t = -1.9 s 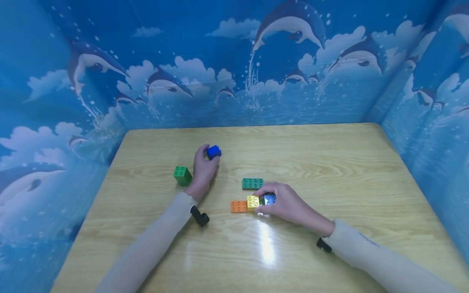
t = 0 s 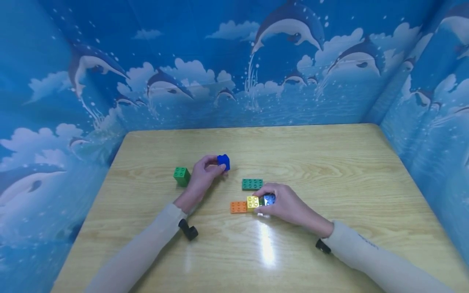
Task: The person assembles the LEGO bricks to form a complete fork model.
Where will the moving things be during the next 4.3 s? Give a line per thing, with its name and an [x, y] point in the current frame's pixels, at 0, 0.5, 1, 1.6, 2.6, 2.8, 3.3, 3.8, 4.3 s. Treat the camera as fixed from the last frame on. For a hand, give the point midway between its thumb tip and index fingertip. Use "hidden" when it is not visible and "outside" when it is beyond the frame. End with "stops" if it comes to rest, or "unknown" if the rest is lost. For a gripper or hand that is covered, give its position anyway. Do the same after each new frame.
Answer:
dark blue square brick: [224, 162] [228, 176] [232, 190] [234, 198] [234, 203] stops
left hand: [222, 162] [226, 174] [229, 189] [233, 199] [233, 205] stops

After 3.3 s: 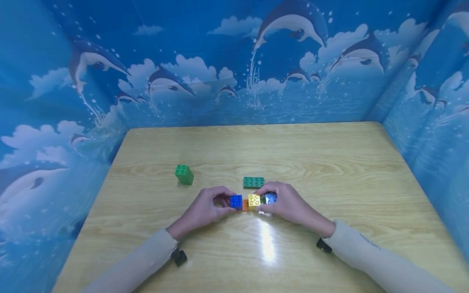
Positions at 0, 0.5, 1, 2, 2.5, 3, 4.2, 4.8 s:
dark blue square brick: [236, 202] [237, 203] [236, 202] [236, 203] [236, 202] [236, 202] [237, 182] [238, 177]
orange, yellow, lime and light blue brick assembly: [254, 202] [254, 202] [254, 202] [254, 203] [254, 204] [254, 203] [255, 183] [255, 177]
left hand: [234, 206] [235, 206] [235, 206] [238, 204] [236, 206] [238, 208] [237, 186] [238, 180]
right hand: [256, 204] [256, 204] [256, 204] [270, 207] [270, 207] [268, 207] [269, 189] [270, 182]

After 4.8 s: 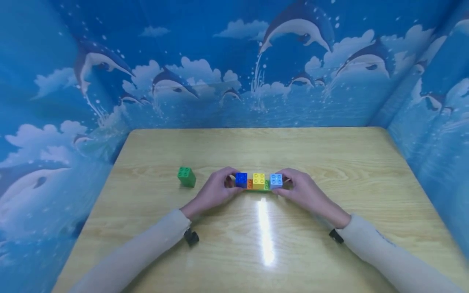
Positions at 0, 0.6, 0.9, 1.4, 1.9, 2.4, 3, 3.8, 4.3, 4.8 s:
left hand: [241, 183] [240, 184] [240, 185] [253, 178] [253, 180] [254, 179] [254, 179] [245, 181] [237, 180] [219, 186]
right hand: [273, 186] [271, 186] [271, 187] [261, 178] [259, 181] stops

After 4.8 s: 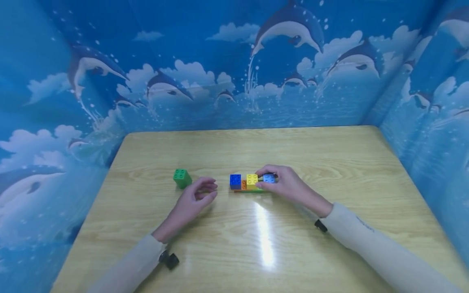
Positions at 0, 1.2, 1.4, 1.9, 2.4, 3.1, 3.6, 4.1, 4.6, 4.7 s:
tall green brick stack: [182, 178] [182, 178] [182, 179] [185, 178] [191, 183] [208, 193] [224, 199] [243, 203] [256, 206] [256, 206]
left hand: [215, 187] [177, 180] [179, 178] [185, 180] [190, 185] [206, 195] [224, 201] [243, 204] [255, 208] [256, 208]

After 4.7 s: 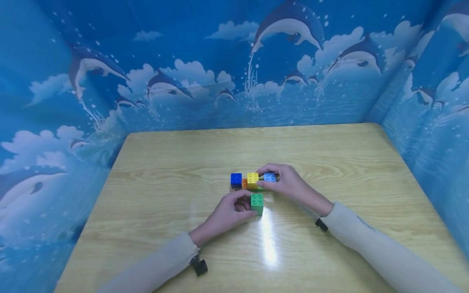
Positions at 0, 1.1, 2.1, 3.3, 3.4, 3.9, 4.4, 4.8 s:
left hand: [256, 207] [256, 208] [248, 210] [238, 183] [240, 184] [244, 187] [245, 183] [245, 179]

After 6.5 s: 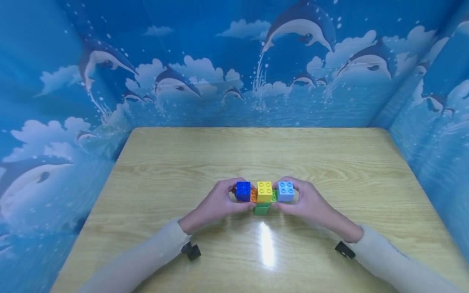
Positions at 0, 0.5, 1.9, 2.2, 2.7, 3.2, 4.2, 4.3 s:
dark blue square brick: [243, 191] [244, 193] [243, 193] [242, 195] [243, 194] [243, 193] [244, 178] [244, 176]
orange, yellow, lime and light blue brick assembly: [265, 191] [265, 194] [263, 194] [264, 195] [264, 194] [264, 193] [264, 179] [264, 177]
left hand: [254, 198] [253, 200] [253, 201] [253, 200] [238, 194] [239, 195] [242, 181] [240, 179]
right hand: [273, 198] [273, 201] [272, 200] [272, 198] [286, 195] [286, 196] [283, 181] [281, 180]

